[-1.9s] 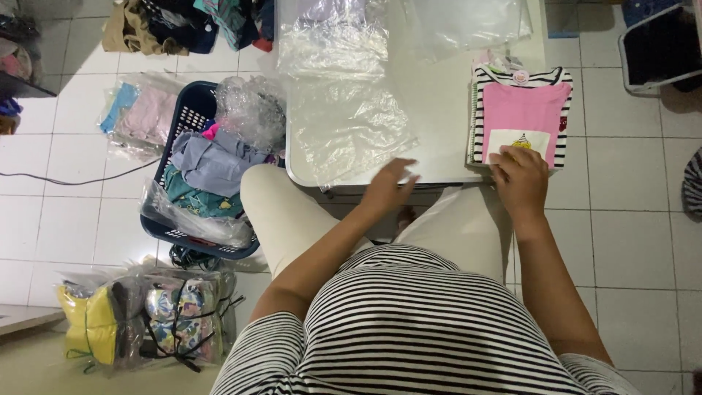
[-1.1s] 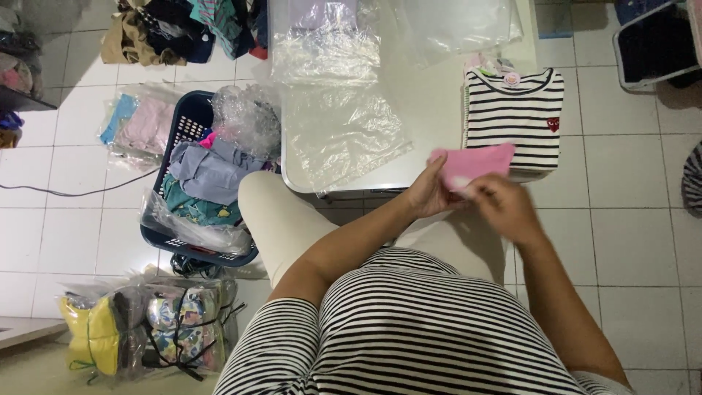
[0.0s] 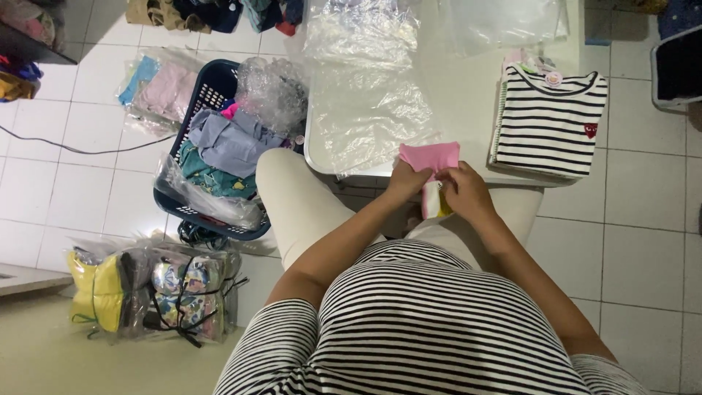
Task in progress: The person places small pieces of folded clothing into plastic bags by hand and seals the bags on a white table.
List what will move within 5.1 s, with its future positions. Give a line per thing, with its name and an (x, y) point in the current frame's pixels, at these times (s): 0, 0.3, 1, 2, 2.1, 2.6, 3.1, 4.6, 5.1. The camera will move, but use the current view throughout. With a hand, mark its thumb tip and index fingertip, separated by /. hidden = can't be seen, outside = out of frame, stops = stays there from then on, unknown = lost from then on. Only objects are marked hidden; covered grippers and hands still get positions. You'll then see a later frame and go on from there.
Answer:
folded pink shirt with yellow print: (432, 169) (438, 161) (448, 162) (440, 166) (441, 165) (440, 167) (423, 170) (408, 98) (408, 101)
clear plastic bag: (367, 118) (367, 118) (365, 109) (370, 104) (370, 105) (365, 107) (393, 120) (420, 126) (419, 124)
left hand: (438, 170)/(418, 154) (444, 167)/(415, 153) (377, 157)/(376, 148) (374, 147)/(378, 146) (374, 150)/(378, 151) (379, 152)/(392, 134) (392, 161)/(410, 143) (443, 200)/(460, 191) (444, 200)/(461, 194)
right hand: (446, 182)/(439, 178) (430, 201)/(444, 175) (454, 182)/(458, 174) (450, 186)/(452, 178) (451, 187)/(453, 178) (452, 190)/(453, 181) (441, 198)/(439, 187) (400, 105)/(418, 100) (427, 104)/(430, 86)

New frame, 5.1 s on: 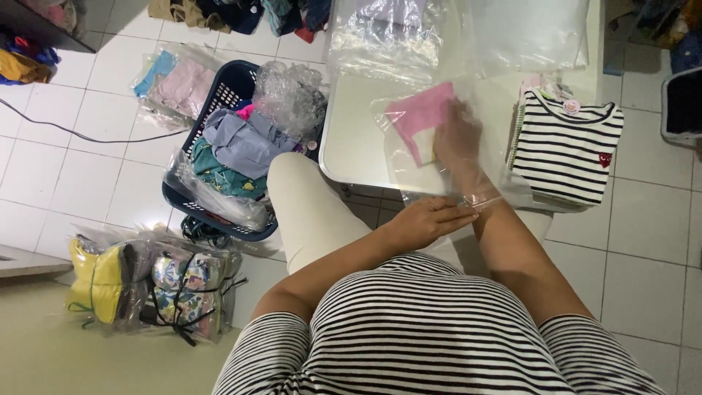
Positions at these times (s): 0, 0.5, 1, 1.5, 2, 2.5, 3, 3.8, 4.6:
folded pink shirt with yellow print: (424, 121) (430, 111) (431, 116) (432, 117) (427, 119) (428, 85) (417, 87) (420, 98) (420, 98)
clear plastic bag: (437, 145) (439, 146) (442, 153) (438, 151) (425, 154) (426, 121) (417, 125) (418, 129) (426, 135)
left hand: (457, 222)/(474, 217) (455, 226)/(474, 222) (413, 171)/(414, 154) (429, 160)/(418, 106) (388, 141)/(368, 133) (370, 98)/(368, 96) (414, 116)/(400, 85) (402, 133)/(390, 105) (385, 205)/(416, 183)
right hand: (443, 124)/(446, 107) (410, 127)/(420, 109) (434, 232)/(434, 205) (446, 203)/(446, 197) (462, 120)/(471, 118) (478, 83)/(488, 75) (416, 110)/(432, 85) (439, 131)/(460, 103) (445, 214)/(429, 183)

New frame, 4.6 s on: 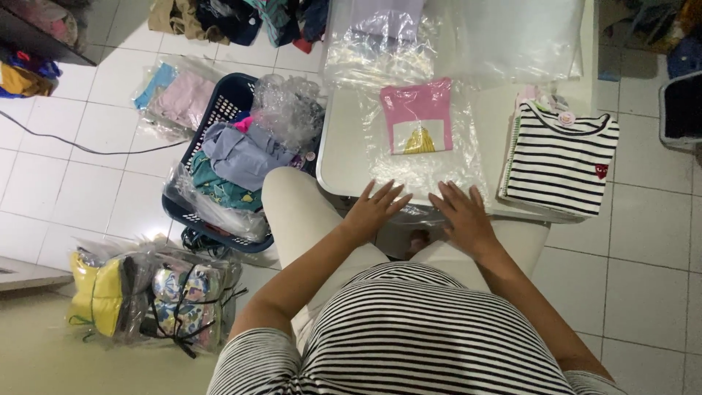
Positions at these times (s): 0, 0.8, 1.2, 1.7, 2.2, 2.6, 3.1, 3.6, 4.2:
folded pink shirt with yellow print: (418, 117) (418, 120) (418, 120) (416, 122) (418, 121) (416, 119) (415, 105) (422, 73) (422, 75)
clear plastic bag: (423, 148) (424, 142) (424, 144) (422, 145) (423, 145) (416, 142) (420, 126) (420, 106) (428, 108)
left hand: (384, 217)/(414, 196) (406, 203)/(408, 199) (408, 209)/(412, 206) (407, 208)/(408, 203) (408, 206)/(407, 202) (399, 202)/(399, 199) (389, 190)/(392, 189) (391, 174)/(392, 171) (395, 174)/(393, 169)
right hand: (443, 225)/(427, 195) (425, 201)/(429, 192) (422, 207)/(422, 205) (422, 207)/(423, 202) (418, 205)/(415, 204) (442, 161)/(467, 149) (442, 111)/(444, 103) (442, 119)/(465, 98) (405, 175)/(400, 172)

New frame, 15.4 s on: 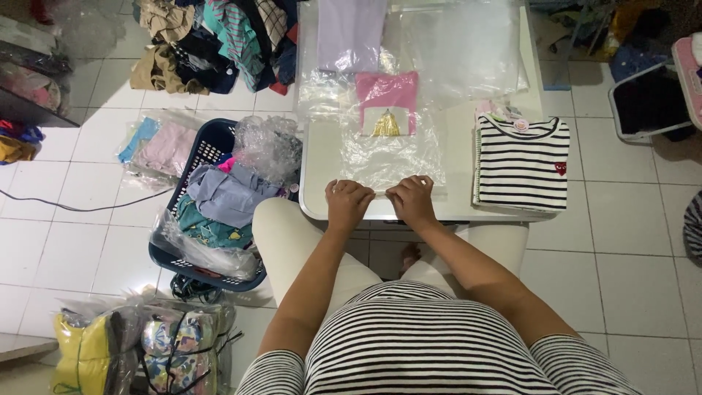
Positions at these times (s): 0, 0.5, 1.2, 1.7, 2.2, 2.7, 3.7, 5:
left hand: (371, 194)/(371, 191) (372, 193)/(369, 190) (370, 193)/(369, 190) (373, 195)/(371, 191) (370, 193)/(367, 189) (365, 190)/(362, 187) (367, 191)/(363, 188) (360, 186)/(355, 184)
right hand: (391, 191)/(389, 193) (394, 189)/(391, 189) (397, 191)/(397, 191) (398, 192)/(395, 192) (399, 190)/(398, 191) (401, 187)/(402, 188) (408, 188)/(409, 188) (412, 185)/(413, 186)

